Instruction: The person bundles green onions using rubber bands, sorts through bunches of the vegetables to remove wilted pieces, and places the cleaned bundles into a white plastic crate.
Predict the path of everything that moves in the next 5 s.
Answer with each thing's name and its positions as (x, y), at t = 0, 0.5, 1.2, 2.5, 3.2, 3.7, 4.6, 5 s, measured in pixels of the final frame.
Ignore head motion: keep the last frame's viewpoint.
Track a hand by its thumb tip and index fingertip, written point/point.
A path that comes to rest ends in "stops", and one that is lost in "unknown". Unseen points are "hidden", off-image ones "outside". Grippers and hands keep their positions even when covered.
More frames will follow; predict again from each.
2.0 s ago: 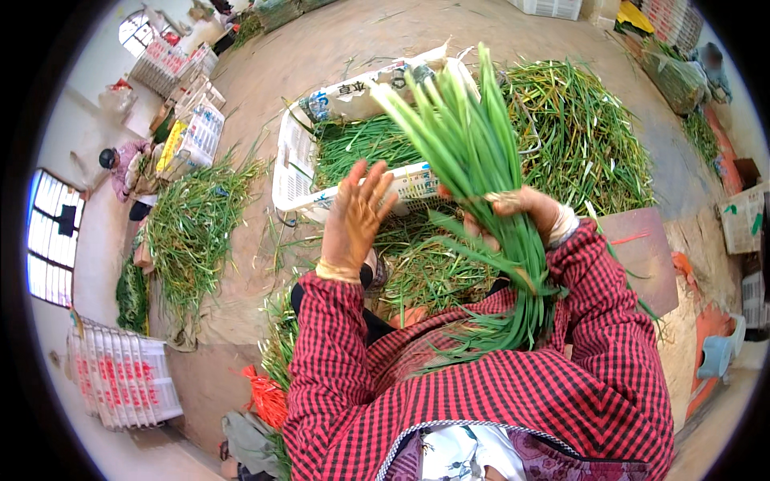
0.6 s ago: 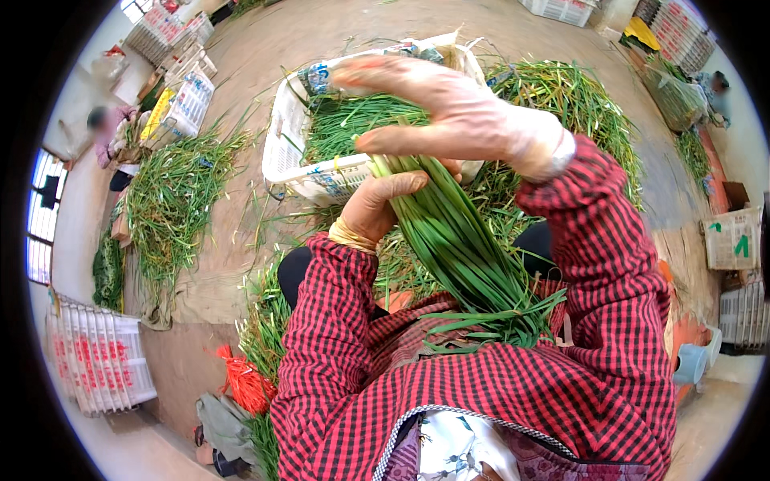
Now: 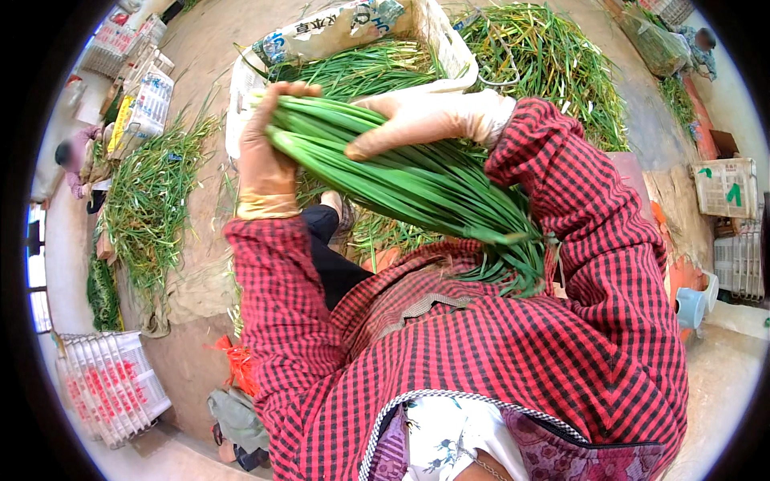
bunch of trimmed green onions: (391, 174) (329, 175) (278, 171) (278, 165) (253, 197) (268, 207) (308, 273) (308, 282)
single green onion stalk: hidden (515, 241) (515, 241) (515, 241) (515, 241) (515, 241) (284, 243) hidden
left hand: (269, 90)/(287, 86) (199, 136)/(215, 132) (162, 220)/(176, 206) (182, 239)/(192, 224) (154, 228)/(165, 226) (152, 220)/(169, 201) (196, 247)/(209, 222) (161, 364)/(156, 349)
right hand: (352, 163)/(339, 127) (371, 99)/(362, 68) (464, 148)/(468, 146) (371, 183)/(370, 167) (484, 158)/(477, 125) (585, 212)/(582, 215) (339, 259)/(314, 259) (395, 226)/(407, 244)

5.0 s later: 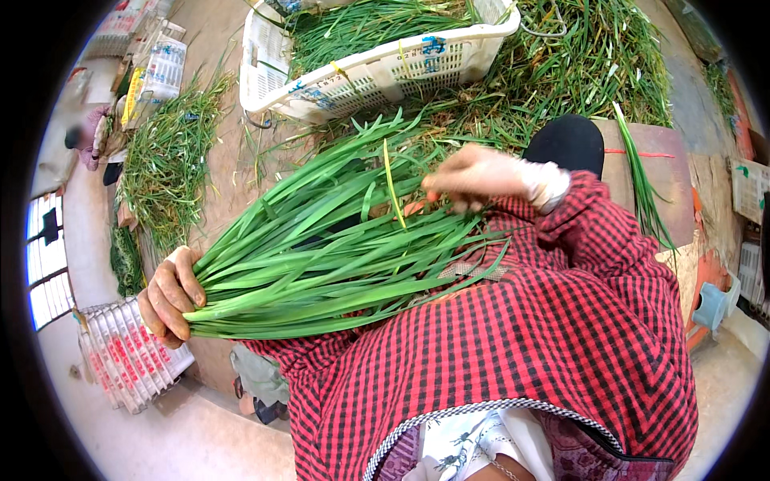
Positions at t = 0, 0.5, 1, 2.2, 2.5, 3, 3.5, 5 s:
bunch of trimmed green onions: (325, 247) (315, 237) (318, 242) (326, 245) (352, 260) (348, 240) (301, 166) (602, 54)
left hand: (170, 347)/(164, 334) (163, 318)/(159, 311) (170, 336)/(166, 327) (232, 338)/(236, 330) (263, 377)/(280, 371) (154, 278)/(156, 262) (193, 266)/(196, 246) unknown
right hand: (425, 184)/(437, 202) (458, 69)/(446, 84) (414, 169)/(415, 176) (393, 250)/(392, 235) (459, 283)/(439, 274) (445, 173)/(440, 159) (499, 102)/(496, 64) (472, 16)/outside

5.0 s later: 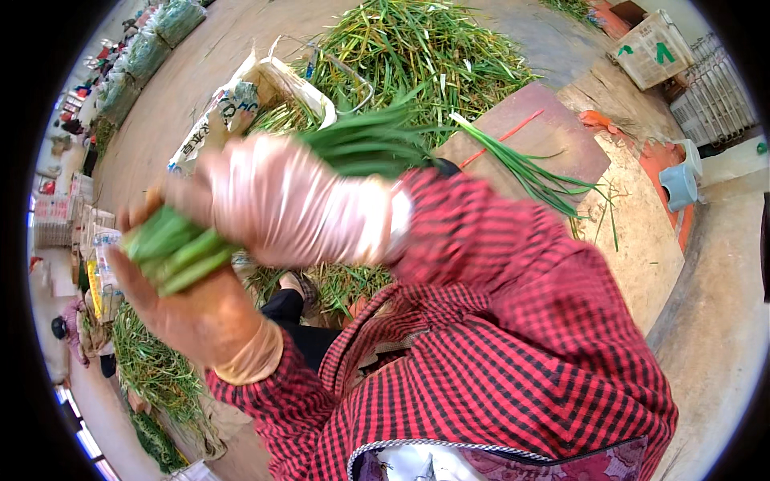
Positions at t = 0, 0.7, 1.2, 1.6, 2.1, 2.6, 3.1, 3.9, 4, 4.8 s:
bunch of trimmed green onions: (307, 168) (516, 174) (526, 175) (515, 162) (518, 151) stops
bunch of green onions with wilted leaves: hidden hidden hidden hidden (256, 160) (256, 160) (263, 163) (251, 166) (251, 168) (145, 211)
left hand: (113, 257)/(126, 216) (260, 191)/(271, 183) (219, 257)/(225, 244) (202, 269)/(207, 254) (201, 243)/(201, 239) (278, 154)/(255, 124) (280, 149)/(273, 131) (240, 139)/(228, 129) (241, 140)/(228, 129) (124, 174)/(122, 165)
right hand: (225, 224)/(193, 186) (482, 140)/(495, 117) (495, 139)/(497, 117) (482, 140)/(489, 110) (335, 123)/(315, 104) (312, 112)/(300, 101) (312, 111)/(300, 102) (256, 142)/(248, 130) (256, 146)/(248, 134) (182, 194)/(157, 144)

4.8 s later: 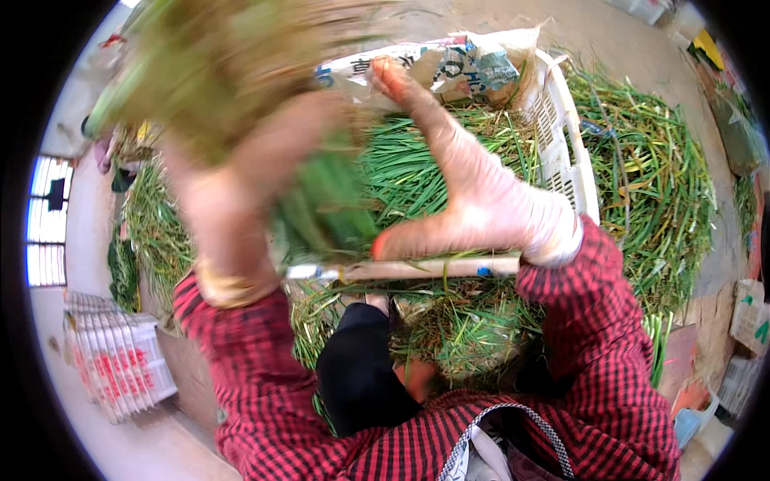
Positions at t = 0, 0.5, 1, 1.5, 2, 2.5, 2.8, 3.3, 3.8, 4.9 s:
bunch of green onions with wilted leaves: (283, 156) (535, 385) (559, 375) (519, 345) (541, 332) (506, 368) (476, 384) (403, 380) (424, 383) (405, 379)
left hand: (291, 111)/(295, 64) (531, 475)/(582, 372) (500, 340)/(539, 337) (557, 358)/(579, 358) (554, 383)/(572, 377) (522, 351)/(533, 349) (489, 395)/(498, 395) (377, 474)/(383, 448) (375, 478)/(393, 461) (369, 472)/(377, 444)
right hand: (391, 221)/(399, 74) (541, 422)/(618, 400) (542, 395)/(564, 331) (516, 363)/(557, 342) (592, 334)/(588, 275) (506, 403)/(533, 371) (517, 385)/(497, 380) (514, 309)/(506, 289) (657, 274)/(644, 272) (620, 304)/(618, 288)

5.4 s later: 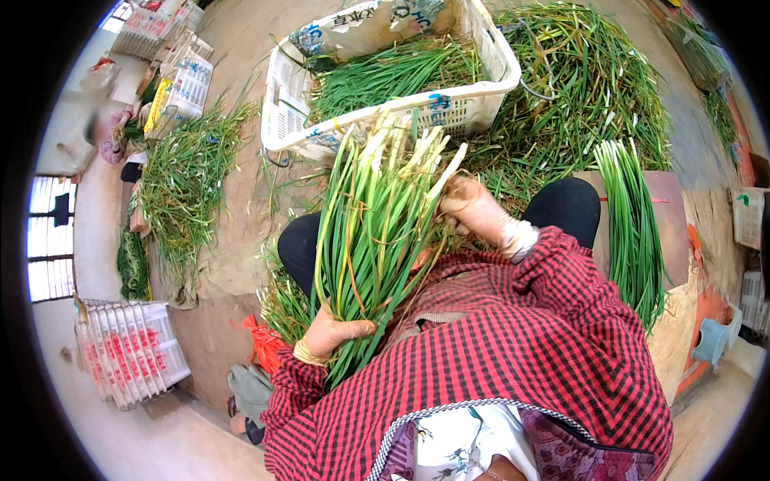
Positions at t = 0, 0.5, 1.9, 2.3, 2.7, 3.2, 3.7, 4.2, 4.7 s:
bunch of green onions with wilted leaves: (373, 240) (377, 250) (400, 280) (401, 257) (380, 251) (378, 241) (378, 240) (391, 244) (374, 240)
left hand: (372, 330)/(372, 294) (367, 337)/(368, 309) (387, 340)/(400, 300) (375, 346)/(380, 317) (374, 336)/(377, 312) (374, 329)/(375, 304) (378, 325)/(374, 304) (369, 336)/(373, 310) (367, 331)/(369, 307)
right hand: (436, 199)/(428, 184) (544, 101)/(544, 95) (401, 224)/(402, 216) (555, 64)/(552, 58) (432, 216)/(424, 199) (475, 153)/(471, 149) (407, 186)/(411, 187) (523, 107)/(519, 104) (416, 190)/(420, 180)

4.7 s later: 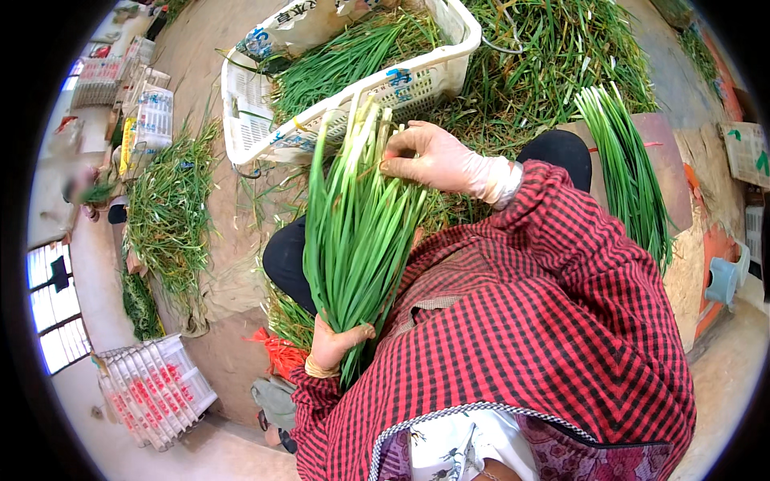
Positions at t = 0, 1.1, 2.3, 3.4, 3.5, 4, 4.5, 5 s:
bunch of green onions with wilted leaves: (357, 234) (392, 247) (351, 236) (362, 235) (357, 235) (358, 238) (350, 232) (355, 237)
left hand: (368, 329)/(365, 304) (368, 330)/(369, 316) (361, 322)/(358, 301) (369, 319)/(368, 297) (368, 319)/(367, 297) (369, 321)/(367, 299) (364, 311)/(362, 292) (364, 322)/(362, 298)
right hand: (388, 175)/(391, 164) (437, 206)/(440, 198) (448, 93)/(443, 102) (531, 51)/(525, 55) (533, 55)/(529, 51) (413, 170)/(412, 160) (414, 163)/(417, 155) (459, 103)/(461, 100)

